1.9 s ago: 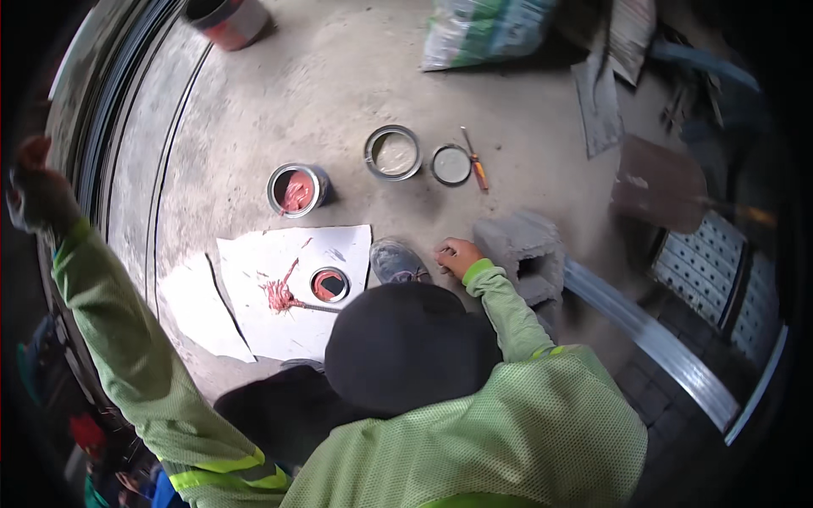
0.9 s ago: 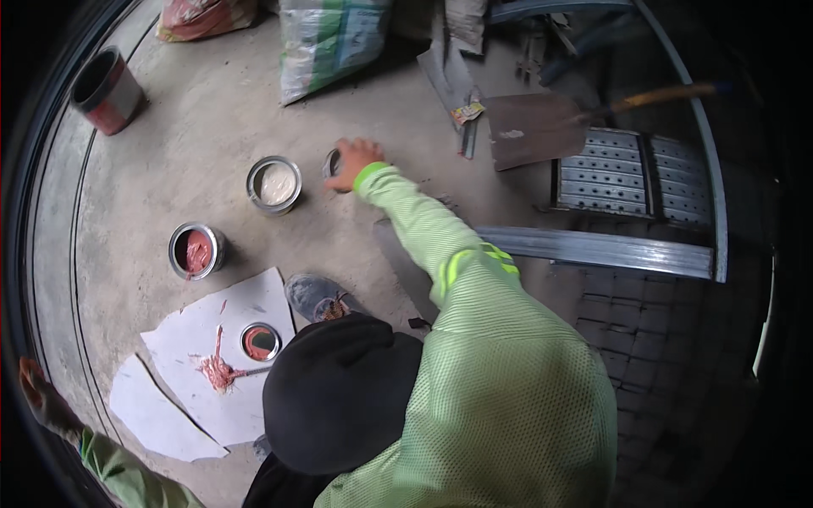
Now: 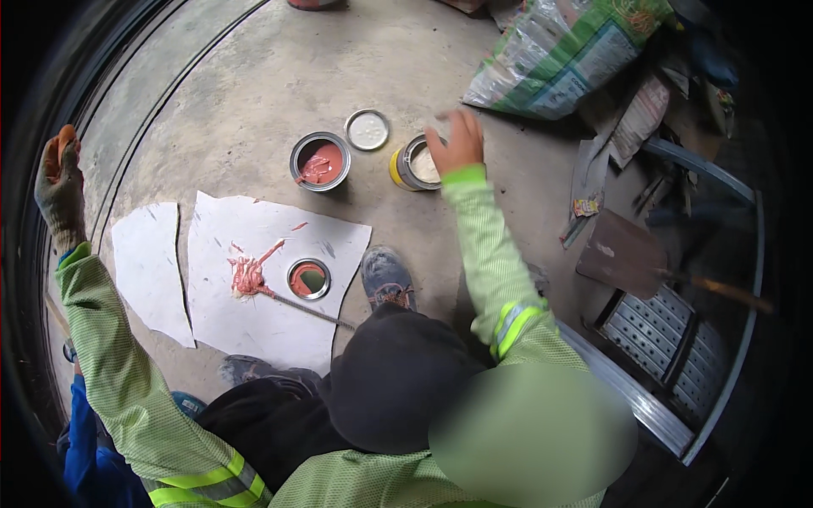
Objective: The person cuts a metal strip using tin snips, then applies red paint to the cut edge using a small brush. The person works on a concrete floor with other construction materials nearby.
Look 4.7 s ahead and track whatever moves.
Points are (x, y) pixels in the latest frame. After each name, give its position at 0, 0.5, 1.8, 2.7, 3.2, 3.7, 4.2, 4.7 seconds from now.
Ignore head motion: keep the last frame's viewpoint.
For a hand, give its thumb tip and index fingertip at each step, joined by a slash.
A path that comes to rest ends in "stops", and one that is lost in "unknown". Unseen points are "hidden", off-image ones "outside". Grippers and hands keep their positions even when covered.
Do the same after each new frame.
metal can lid with cream-coated underside: (367, 130) (361, 130) (431, 161) stops
metal can lid with red-smeared underside: (309, 279) (309, 279) (309, 279) (309, 279) (309, 279) (309, 279) (309, 279) (323, 270)
left hand: (69, 147)/(59, 135) (84, 168)/(73, 160) (91, 144)/(77, 134) unknown
right hand: (428, 133)/(441, 118) (356, 122)/(356, 112) (416, 185)/(447, 157) (438, 15)/outside (463, 40)/(496, 14) (432, 75)/(474, 43) (325, 296)/(288, 275) (330, 280)/(299, 265)

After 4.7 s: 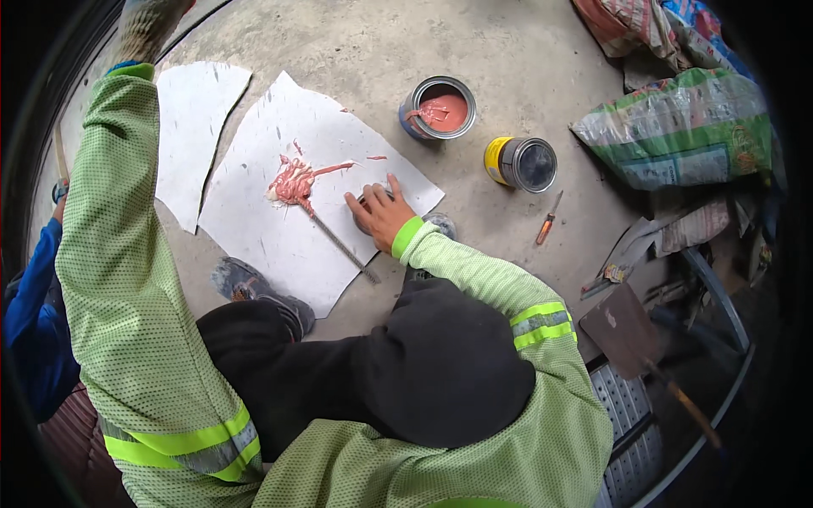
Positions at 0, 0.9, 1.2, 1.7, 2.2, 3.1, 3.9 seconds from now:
metal can lid with red-smeared underside: (372, 211) (464, 101) (453, 105) (435, 107) (435, 107) (456, 87) (573, 132)
blue can of red paste: (438, 109) (438, 109) (438, 109) (438, 109) (438, 109) (437, 91) (563, 129)
right hand: (374, 224)/(351, 195) (446, 125)/(495, 102) (435, 131)/(474, 117) (467, 45)/(521, 8) (434, 34)/(471, 4) (452, 113)/(470, 60) (498, 225)/(523, 205)

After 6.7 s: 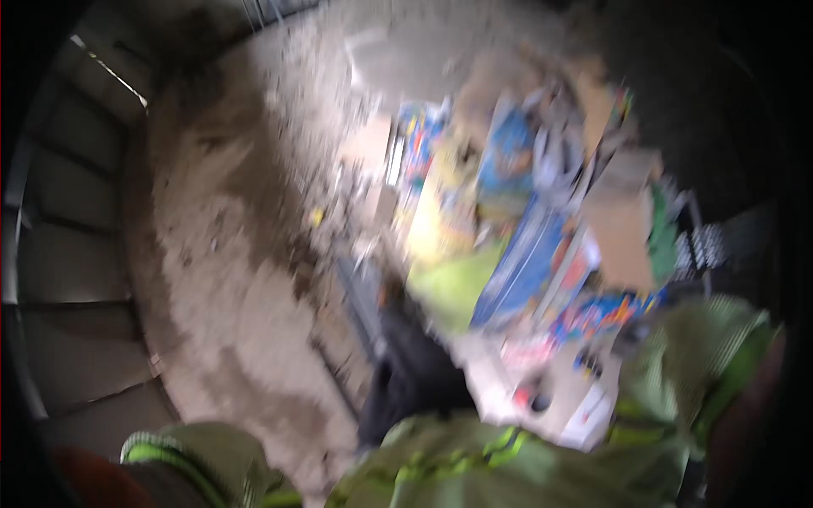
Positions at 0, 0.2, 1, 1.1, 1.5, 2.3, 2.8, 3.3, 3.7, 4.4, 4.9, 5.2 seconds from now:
short silver metal channel strip: (396, 160) (396, 160) (424, 175) (409, 191) (347, 200) (516, 454) (613, 452) (638, 465) (636, 489) (666, 443) (700, 420) (703, 434)
right hand: outside (581, 127)/(581, 97) (416, 189)/(433, 186) (404, 200)/(423, 201) (333, 212)/(341, 207) (487, 437)/(485, 435) (506, 491)/(509, 496) outside/(429, 505) outside outside (568, 481)/(562, 479) (621, 473)/(617, 473)

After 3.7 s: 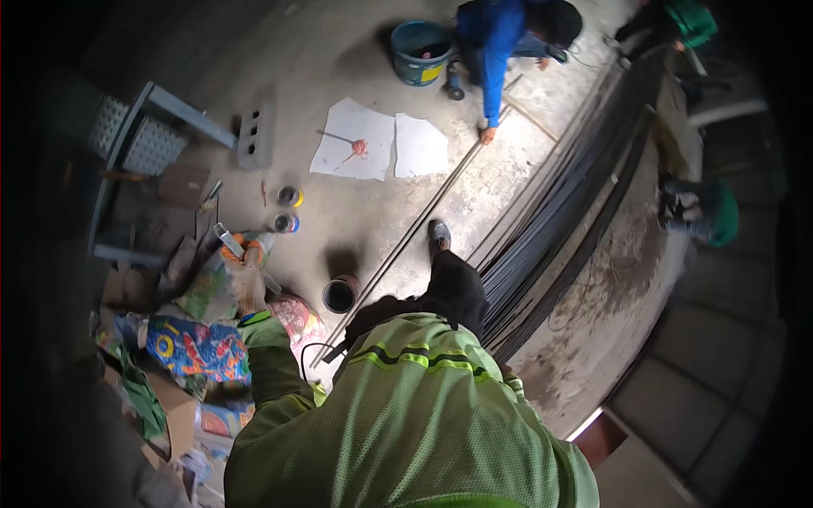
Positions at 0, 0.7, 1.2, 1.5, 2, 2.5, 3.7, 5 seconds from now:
short silver metal channel strip: (241, 254) (189, 196) (175, 65) outside outside outside outside outside
left hand: (252, 246)/(244, 238) (170, 197)/(180, 197) (180, 84)/(176, 79) (206, 11)/(207, 11) outside outside outside outside
right hand: (499, 359)/(492, 363) (472, 91)/(471, 98) (394, 179)/(395, 194) (362, 47)/(366, 53) outside outside outside outside

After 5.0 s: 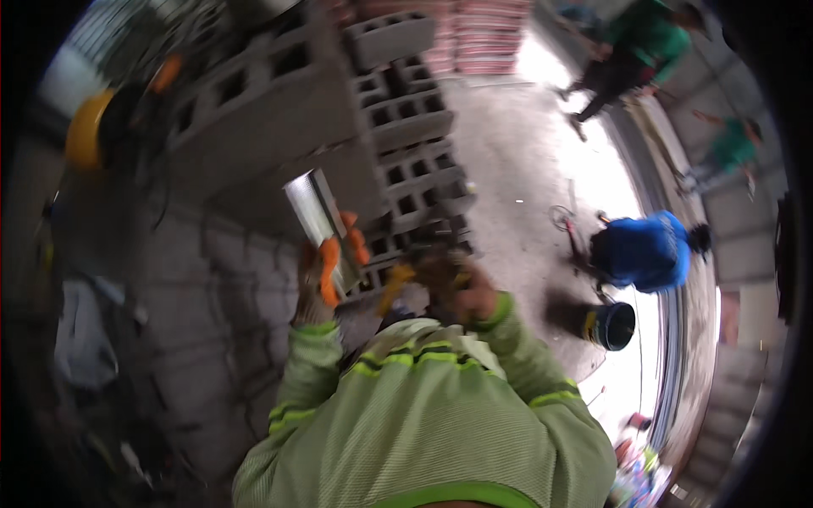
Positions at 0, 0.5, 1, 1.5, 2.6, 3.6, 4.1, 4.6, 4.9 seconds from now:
short silver metal channel strip: (324, 229) (335, 222) (344, 214) (331, 211) (264, 201) (399, 182) (399, 181) (409, 181) (417, 219)
yellow-handled tin snips: (429, 260) (415, 307) (446, 255) (378, 281) (371, 283) (435, 235) (441, 236) (436, 231) (440, 261)
left hand: (317, 235)/(341, 212) (312, 221)/(352, 200) (355, 229)/(363, 207) (331, 238)/(367, 208) (293, 225)/(322, 178) (389, 220)/(383, 196) (388, 219)/(388, 203) (387, 212)/(387, 188) (398, 241)/(400, 217)
right hand: (451, 308)/(430, 255) (447, 347)/(393, 311) (456, 295)/(412, 273) (412, 325)/(345, 315) (429, 344)/(385, 351) (449, 284)/(457, 236) (449, 281)/(458, 236) (442, 274)/(450, 242) (446, 304)/(454, 284)

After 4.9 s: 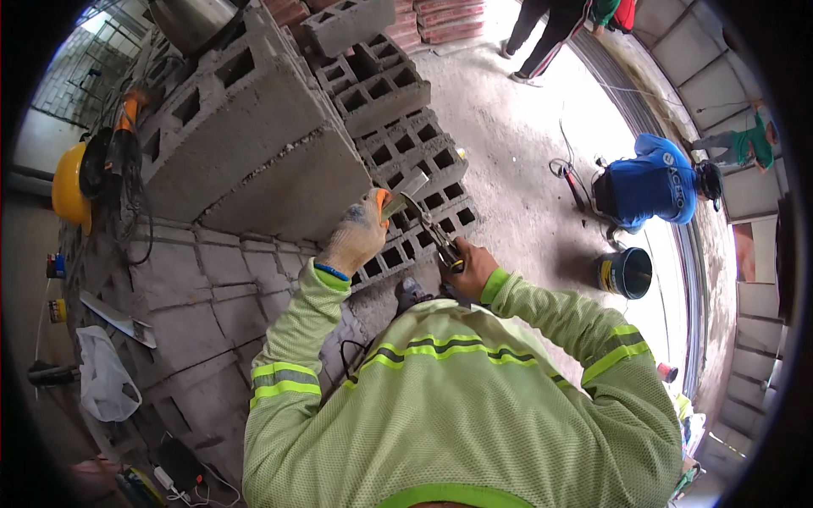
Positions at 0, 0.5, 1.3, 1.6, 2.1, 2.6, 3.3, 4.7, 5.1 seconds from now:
short silver metal channel strip: (403, 193) (430, 243) (428, 255) (394, 248) (383, 248) (384, 254) (390, 253) (394, 238) (401, 245)
yellow-handled tin snips: (434, 232) (456, 275) (462, 290) (472, 302) (460, 304) stops
left hand: (387, 218)/(385, 194) (416, 256)/(416, 249) (415, 272)/(416, 259) (391, 274)/(397, 262) (357, 243)/(367, 222) (356, 237)/(367, 221) (364, 236)/(376, 220) (370, 208)/(382, 196) (376, 215)/(386, 203)
right hand: (448, 275)/(454, 253) (460, 301)/(474, 283) (464, 311)/(473, 307) (473, 324)/(471, 322) (482, 341)/(471, 337) (482, 341)/(473, 330) (492, 344)/(485, 328) (492, 346)/(475, 324) (476, 347)/(470, 321)

